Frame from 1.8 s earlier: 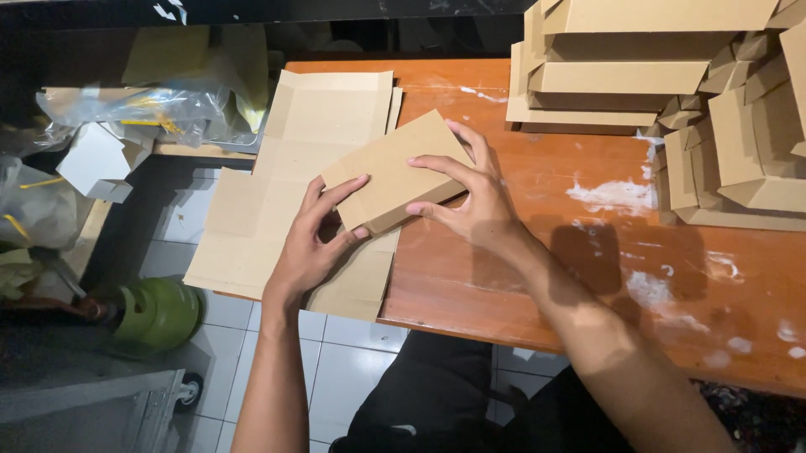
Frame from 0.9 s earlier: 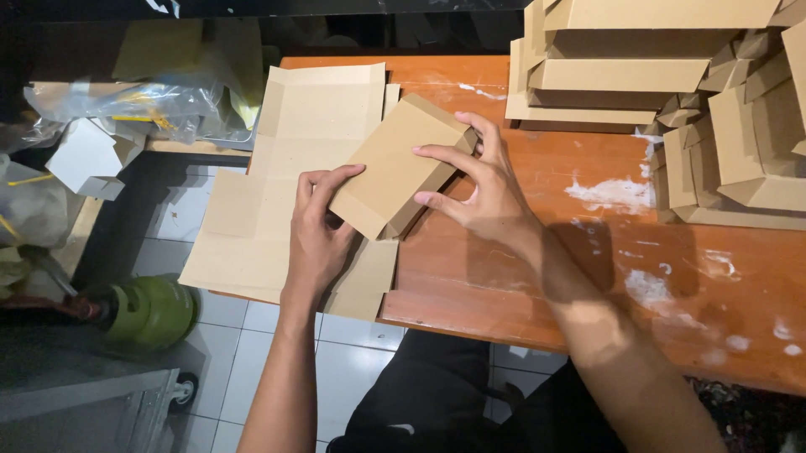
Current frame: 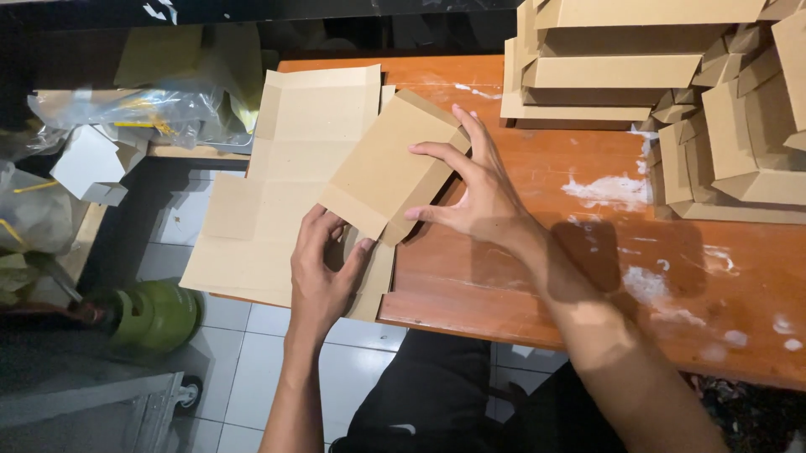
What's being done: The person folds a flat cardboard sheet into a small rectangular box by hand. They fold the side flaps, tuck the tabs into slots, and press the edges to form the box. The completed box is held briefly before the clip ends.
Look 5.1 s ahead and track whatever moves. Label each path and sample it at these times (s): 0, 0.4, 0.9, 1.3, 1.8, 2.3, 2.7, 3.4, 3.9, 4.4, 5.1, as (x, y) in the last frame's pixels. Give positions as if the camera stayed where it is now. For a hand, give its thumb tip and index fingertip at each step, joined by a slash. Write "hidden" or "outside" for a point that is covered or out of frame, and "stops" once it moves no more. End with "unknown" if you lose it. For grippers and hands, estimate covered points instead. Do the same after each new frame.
brown cardboard box: (394, 167) (388, 165) (389, 165) (390, 163) (395, 162) (398, 162) (400, 160) (400, 161) (366, 166) (375, 166) (376, 172)
left hand: (366, 242)/(350, 215) (369, 241)/(355, 198) (357, 233)/(346, 206) (357, 228)/(339, 201) (350, 218)/(330, 176) (372, 215)/(348, 157) (372, 216)/(356, 155) (373, 215)/(348, 144) (316, 214)/(329, 143) (381, 210)/(372, 160) (408, 225)/(369, 154)
right hand: (405, 222)/(413, 149) (388, 245)/(409, 152) (388, 240)/(400, 154) (390, 238)/(400, 156) (387, 231)/(401, 155) (398, 215)/(419, 141) (412, 205)/(431, 129) (433, 183)/(434, 125) (427, 198)/(415, 158) (420, 215)/(415, 172) (415, 216)/(406, 168)

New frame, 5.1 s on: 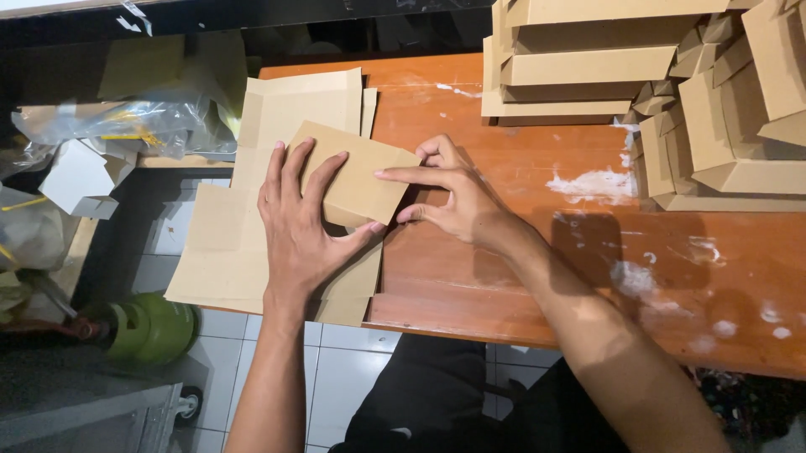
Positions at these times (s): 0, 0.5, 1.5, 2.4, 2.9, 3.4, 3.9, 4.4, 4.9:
brown cardboard box: (354, 176) (362, 185) (359, 191) (357, 188) (347, 188) (341, 187) (348, 177) (358, 170) (371, 162)
left hand: (389, 228)/(346, 158) (381, 248)/(361, 170) (383, 242)/(365, 176) (391, 253)/(362, 174) (369, 248)/(353, 176) (381, 273)/(357, 184) (365, 219)/(349, 180) (300, 198)/(280, 165) (339, 225)/(324, 191)
right hand: (396, 218)/(385, 170) (400, 213)/(377, 170) (387, 271)/(370, 180) (401, 234)/(372, 177) (406, 202)/(378, 177) (388, 212)/(378, 176) (408, 183)/(388, 157) (398, 204)/(393, 143) (396, 188)/(388, 164)

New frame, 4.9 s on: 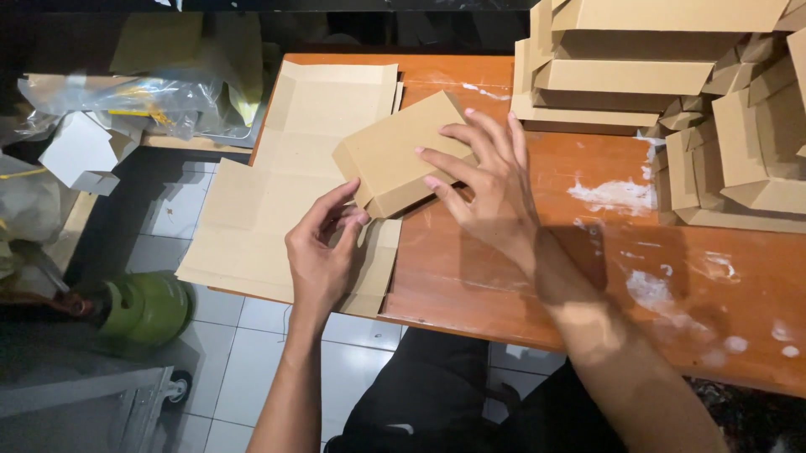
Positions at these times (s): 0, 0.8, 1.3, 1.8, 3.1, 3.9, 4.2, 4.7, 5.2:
brown cardboard box: (403, 155) (412, 149) (416, 147) (418, 146) (413, 149) (405, 169) (416, 166) (446, 162) (430, 162)
left hand: (365, 215)/(353, 180) (364, 213)/(366, 170) (372, 210)/(372, 168) (375, 223)/(374, 162) (359, 189)/(345, 132) (325, 178)/(345, 149) (384, 212)/(377, 154) (397, 242)/(382, 174) (379, 205)/(372, 163)
right hand: (427, 182)/(421, 157) (380, 216)/(373, 177) (387, 215)/(379, 172) (389, 212)/(397, 166) (449, 182)/(454, 116) (439, 188)/(465, 97) (448, 175)/(482, 101) (514, 115)/(510, 98) (501, 123)/(481, 107)

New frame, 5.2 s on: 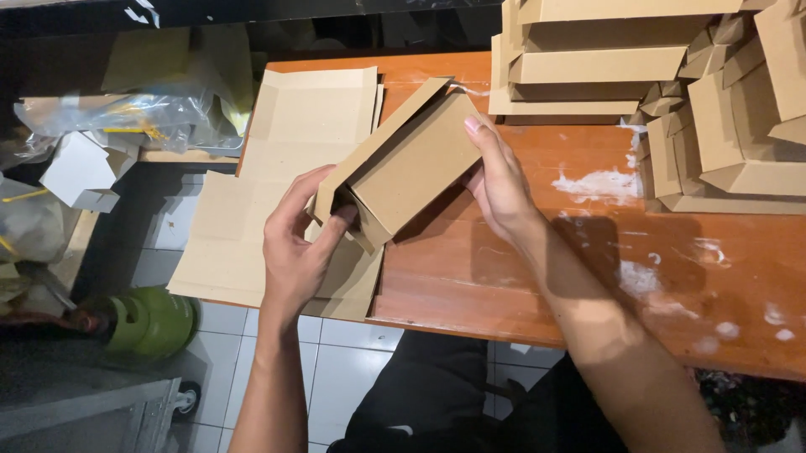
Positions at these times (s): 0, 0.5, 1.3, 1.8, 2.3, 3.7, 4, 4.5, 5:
brown cardboard box: (402, 165) (404, 158) (387, 172) (386, 180) (385, 175) (389, 154) (395, 152) (387, 154) (382, 161)
left hand: (351, 210)/(341, 169) (345, 203)/(326, 141) (317, 222)/(332, 166) (347, 240)/(354, 203) (378, 276)/(351, 192) (375, 222)/(313, 155) (374, 216)/(302, 154) (367, 215)/(295, 144) (376, 234)/(327, 150)
right hand: (470, 121)/(452, 106) (461, 126)/(464, 106) (434, 160)/(440, 125) (458, 187)/(421, 143) (433, 189)/(425, 136) (455, 168)/(455, 121) (458, 165)/(458, 120) (446, 168)/(449, 113) (433, 180)/(431, 129)

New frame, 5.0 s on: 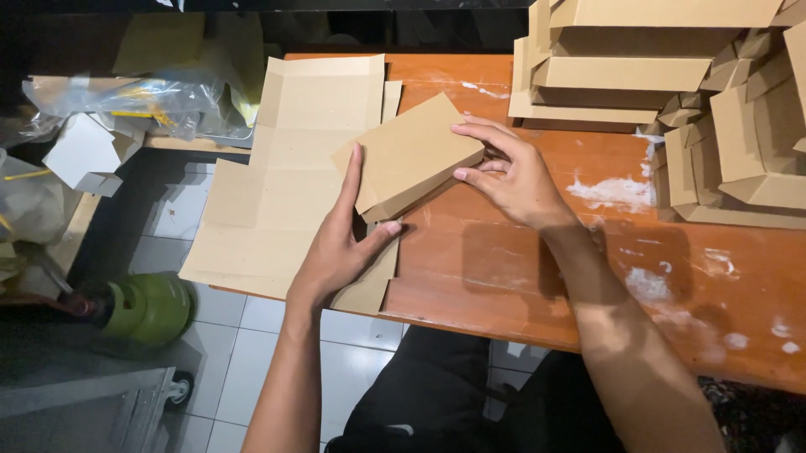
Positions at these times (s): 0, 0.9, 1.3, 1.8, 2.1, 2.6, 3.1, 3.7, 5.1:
brown cardboard box: (409, 156) (414, 161) (413, 159) (418, 157) (421, 155) (422, 167) (410, 179) (391, 160) (373, 204)
left hand: (400, 227)/(357, 141) (392, 206)/(365, 154) (383, 214)/(379, 154) (393, 206)/(369, 144) (396, 210)/(384, 155) (419, 240)/(406, 177) (353, 167)/(356, 135) (307, 144)/(319, 193) (301, 186)/(284, 173)
right hand: (457, 177)/(458, 127) (459, 165)/(453, 127) (462, 161)/(464, 121) (464, 160)/(465, 116) (468, 156)/(472, 101) (465, 165)/(472, 123) (471, 160)/(472, 112) (487, 152)/(486, 145) (497, 155)/(485, 135)

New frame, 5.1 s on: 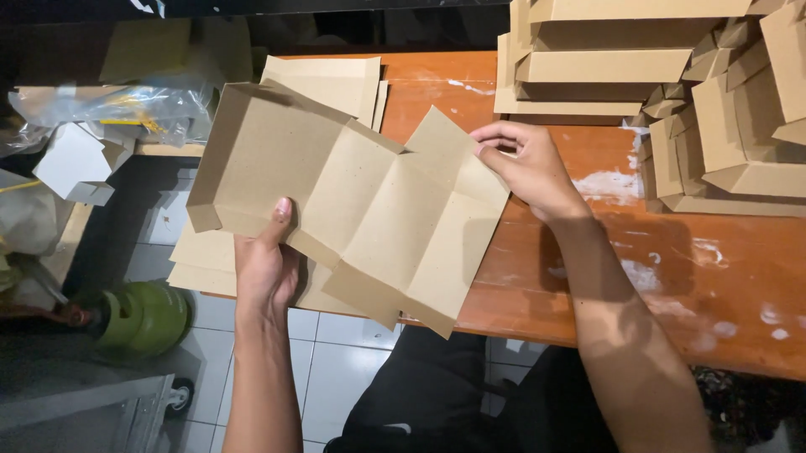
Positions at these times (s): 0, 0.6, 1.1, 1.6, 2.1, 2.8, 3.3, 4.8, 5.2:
brown cardboard box: (359, 205) (400, 205) (399, 208) (395, 212) (404, 205) (395, 201) (399, 195) (375, 174) (374, 177)
left hand: (285, 190)/(268, 177) (334, 230)/(336, 173) (310, 224)/(323, 171) (333, 237)/(329, 181) (358, 268)/(348, 191) (355, 258)/(340, 191) (357, 242)/(350, 186) (314, 209)/(306, 173) (362, 256)/(309, 177)
right hand: (482, 152)/(469, 132) (451, 138)/(456, 134) (450, 144)/(452, 140) (454, 143)/(454, 140) (476, 155)/(491, 129) (448, 158)/(460, 140) (447, 157)/(464, 130) (437, 165)/(430, 129) (438, 165)/(428, 129)

